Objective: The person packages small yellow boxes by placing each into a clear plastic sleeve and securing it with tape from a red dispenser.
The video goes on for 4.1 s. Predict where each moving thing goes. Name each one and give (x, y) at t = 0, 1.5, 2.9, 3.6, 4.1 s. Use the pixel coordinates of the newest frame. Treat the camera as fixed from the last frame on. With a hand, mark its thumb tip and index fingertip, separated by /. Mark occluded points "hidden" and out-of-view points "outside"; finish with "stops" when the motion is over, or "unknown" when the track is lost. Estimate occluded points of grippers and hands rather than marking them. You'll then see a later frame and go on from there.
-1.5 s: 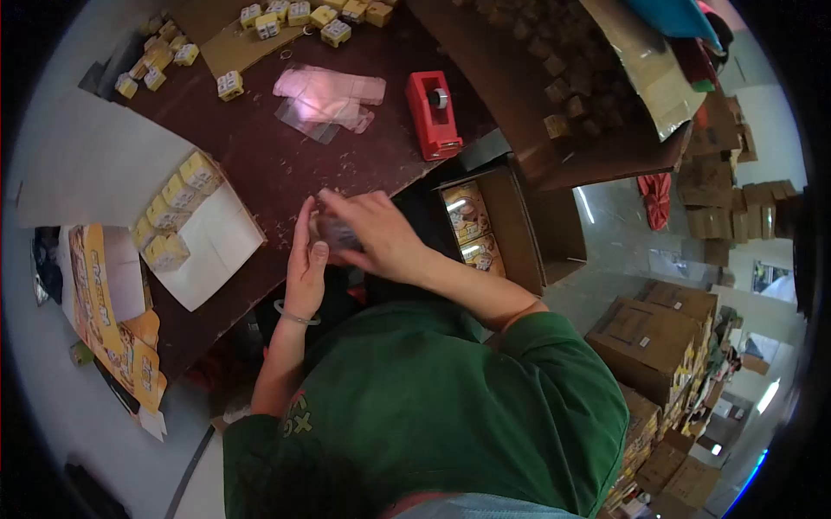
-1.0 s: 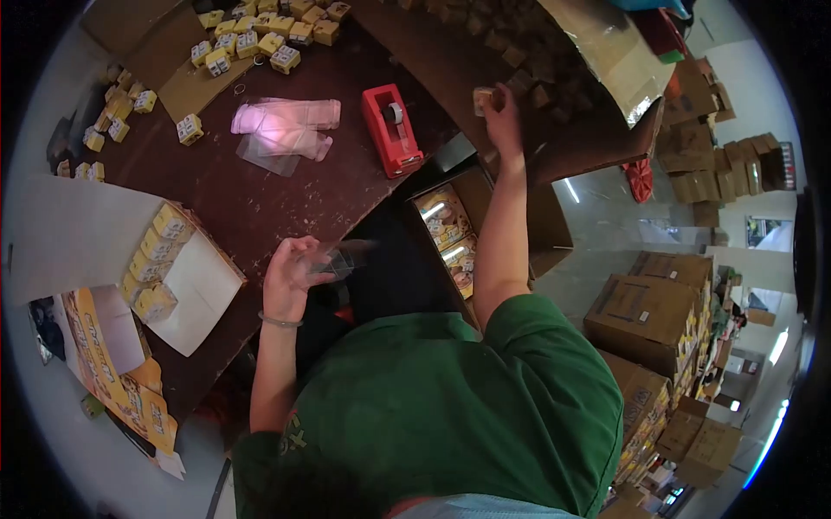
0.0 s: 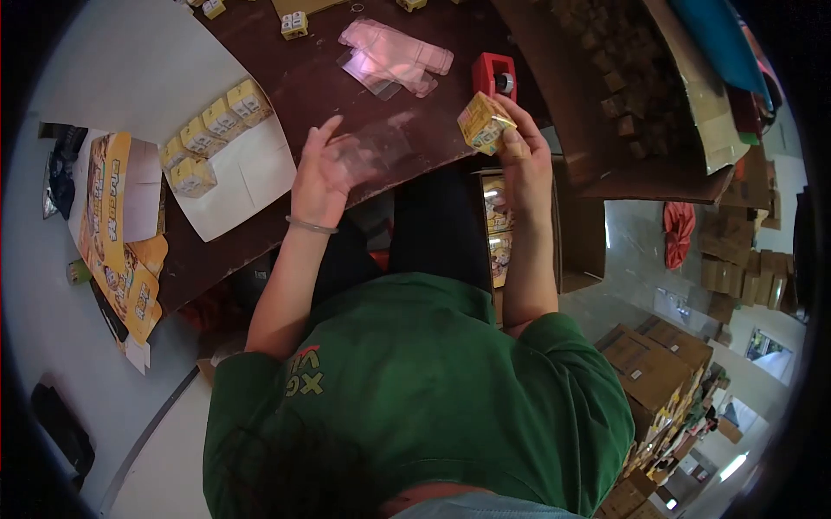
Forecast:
clear plastic sleeve: (370, 151) (374, 192) (363, 174) stops
small yellow printed box: (484, 123) (346, 193) (360, 174) (357, 172) hidden
yellow cube with white keys: hidden hidden (380, 121) (395, 137) (354, 163)
left hand: (314, 132)/(344, 119) (330, 174)/(348, 143) (367, 191)/(345, 158) stops
right hand: (500, 128)/(494, 98) (381, 221)/(363, 184) (363, 128)/(395, 115) (393, 156)/(396, 105) (359, 184)/(344, 149)

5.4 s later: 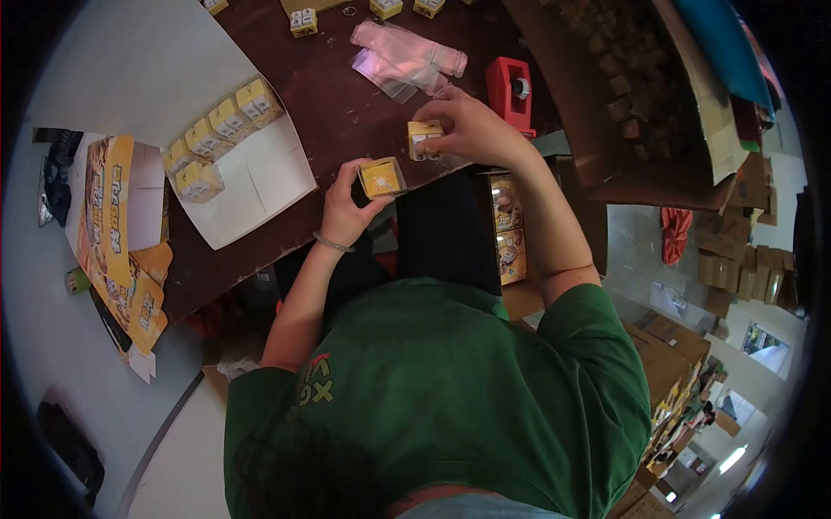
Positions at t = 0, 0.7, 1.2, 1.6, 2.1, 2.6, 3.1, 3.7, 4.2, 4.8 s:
yellow cube with white keys: (425, 139) (421, 112) (410, 108) (392, 108) (406, 133) (382, 175) (378, 177) (387, 178) (387, 183) (390, 189)
left hand: (390, 198)/(369, 163) (389, 198)/(367, 164) (389, 198)/(367, 164) (389, 199)/(367, 164) (390, 198)/(368, 165) (388, 199)/(367, 164) (383, 196)/(369, 156) (380, 172)/(389, 157) (381, 178)/(382, 155) (396, 208)/(387, 168)
right hand: (420, 151)/(417, 121) (433, 125)/(423, 90) (404, 111)/(412, 88) (408, 101)/(396, 102) (408, 152)/(414, 105) (384, 190)/(366, 150) (384, 167)/(381, 157) (421, 205)/(414, 181) (396, 182)/(392, 162) (385, 176)/(384, 171)

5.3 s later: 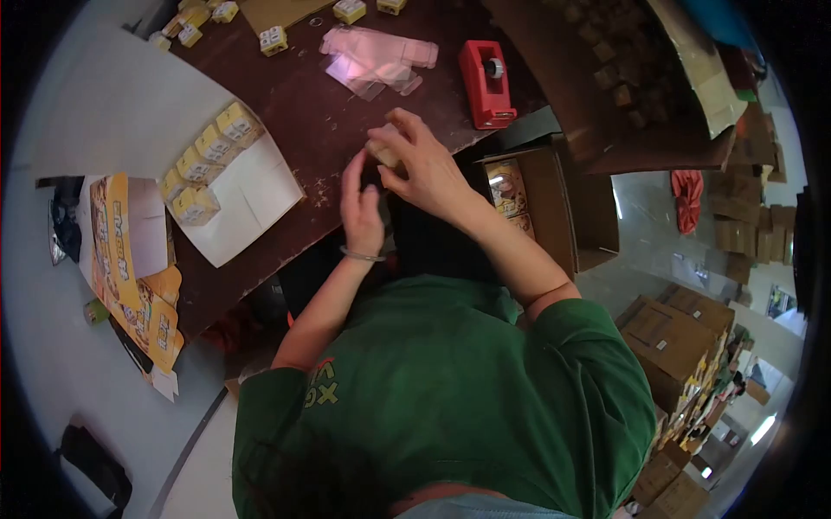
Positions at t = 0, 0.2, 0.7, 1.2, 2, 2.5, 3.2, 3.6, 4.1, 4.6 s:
clear plastic sleeve: (384, 153) (396, 140) (427, 135) (447, 131) (444, 126) (454, 136) (445, 127) (444, 122) (442, 126) (359, 164)
small yellow printed box: hidden hidden hidden hidden hidden (442, 138) (445, 125) (445, 121) (443, 125) (337, 172)
yellow cube with white keys: (384, 152) (396, 139) (427, 133) (447, 129) (445, 124) (468, 135) hidden hidden hidden (375, 157)
red tape dispenser: (487, 84) (487, 84) (454, 82) stops
left hand: (378, 185)/(359, 150) (401, 150)/(395, 107) (438, 140)/(441, 116) (455, 135)/(464, 112) (448, 118)/(449, 103) (409, 121)/(411, 106) (458, 124)/(463, 109) (456, 118)/(460, 103) (451, 125)/(459, 107) (325, 179)/(351, 171)
right hand: (385, 171)/(379, 127) (410, 168)/(403, 114) (472, 105)/(485, 79) (500, 117)/(495, 124) (457, 138)/(468, 135) (455, 157)/(477, 107) (488, 121)/(482, 126) (486, 138)/(481, 140) (455, 144)/(453, 151) (368, 184)/(366, 130)

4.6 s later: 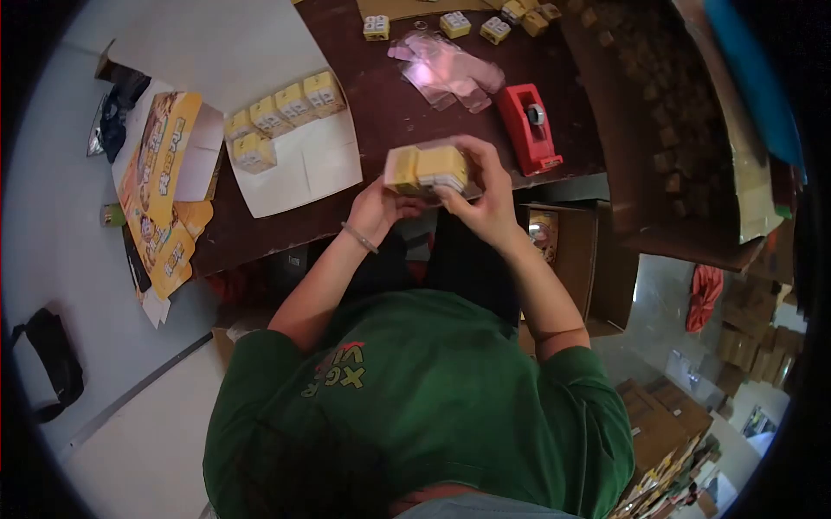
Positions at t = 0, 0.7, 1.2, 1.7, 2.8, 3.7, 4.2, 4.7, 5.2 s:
clear plastic sleeve: (426, 170) (280, 139) stops
small yellow printed box: (404, 170) (287, 146) stops
yellow cube with white keys: (443, 169) (275, 134) stops
clear plastic sleeve: hidden hidden hidden (430, 61) (422, 237) (411, 280) (418, 258) (422, 244) (419, 185)
pile of flat pinkish plastic sleeves: (445, 71) (445, 71) (435, 70) (425, 79) (439, 78) stops
left hand: (389, 173)/(414, 174) (402, 189)/(420, 187) (421, 187)/(435, 185) (424, 194)/(437, 192) (425, 239)/(432, 215) (411, 249)/(427, 241) (427, 271)/(425, 228) (428, 252)/(428, 201) (401, 164)/(411, 153)
right hand: (435, 191)/(450, 142) (434, 82)/(450, 71) (431, 86)/(462, 66) (431, 78)/(450, 62) (434, 240)/(428, 226) (419, 254)/(409, 242) (432, 256)/(426, 239) (440, 240)/(434, 224) (423, 188)/(411, 141)

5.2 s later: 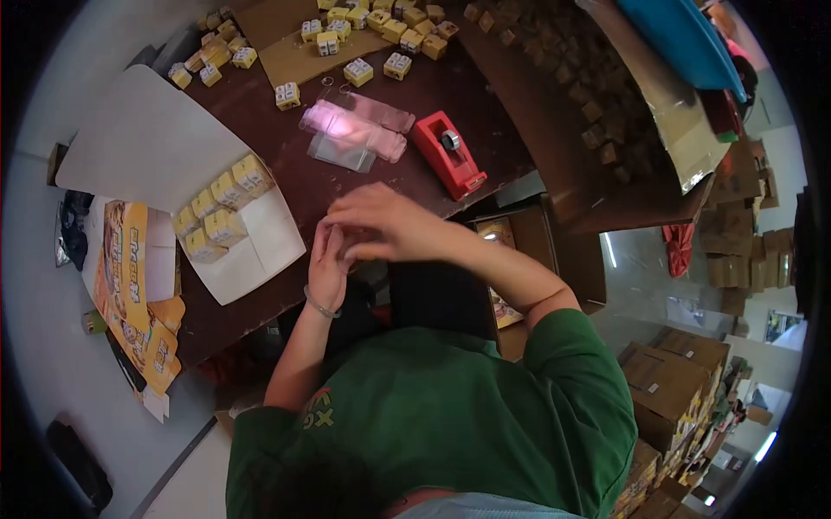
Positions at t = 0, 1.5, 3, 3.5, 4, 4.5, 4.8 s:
clear plastic sleeve: (353, 244) (401, 266) (378, 259) (355, 223) (356, 221) (355, 235) (355, 237)
small yellow printed box: hidden (385, 205) (347, 270) (353, 225) (353, 223) (353, 236) (353, 239)
yellow cube with white keys: (358, 73) (358, 73) (358, 73) (358, 73) (351, 107) (363, 195) (342, 216)
left hand: (334, 228)/(341, 214) (364, 213)/(403, 222) (328, 271)/(341, 236) (364, 239)/(342, 215) (365, 236)/(341, 212) (364, 254)/(344, 228) (365, 253)/(343, 226)
right hand: (355, 248)/(332, 210) (398, 231)/(383, 174) (378, 288)/(362, 266) (378, 68)/(370, 48) (352, 120)/(349, 87) (371, 214)/(352, 179) (342, 230)/(331, 201)

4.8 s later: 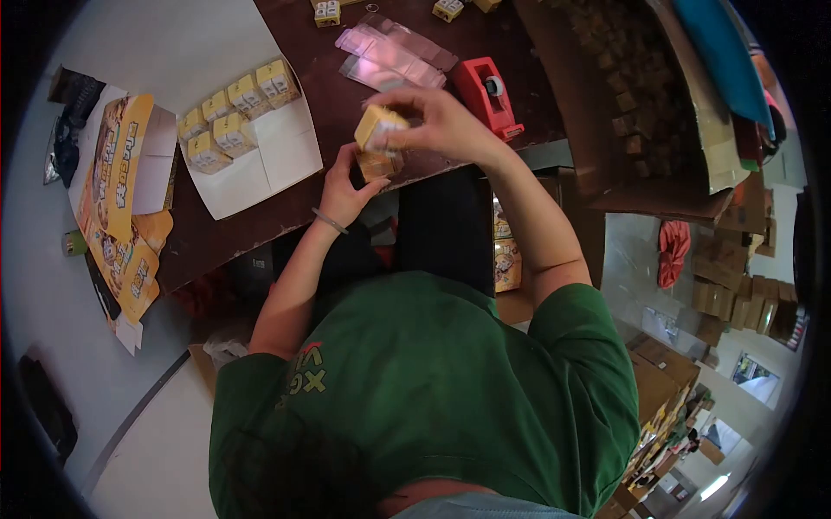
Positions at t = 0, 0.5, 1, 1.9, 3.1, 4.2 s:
clear plastic sleeve: (378, 162) (378, 162) (374, 164) (394, 163) (484, 141) (473, 139)
yellow cube with white keys: (379, 130) (377, 160) (375, 162) (396, 161) (489, 139) (477, 137)
left hand: (385, 182)/(367, 149) (370, 173)/(372, 137) (372, 157)/(379, 140) (403, 193)/(381, 148) (488, 151)/(499, 130) (469, 124)/(480, 118)
right hand: (379, 142)/(370, 112) (378, 145)/(375, 137) (386, 160)/(377, 148) (384, 182)/(393, 143) (518, 142)/(510, 145) (524, 151)/(515, 145)

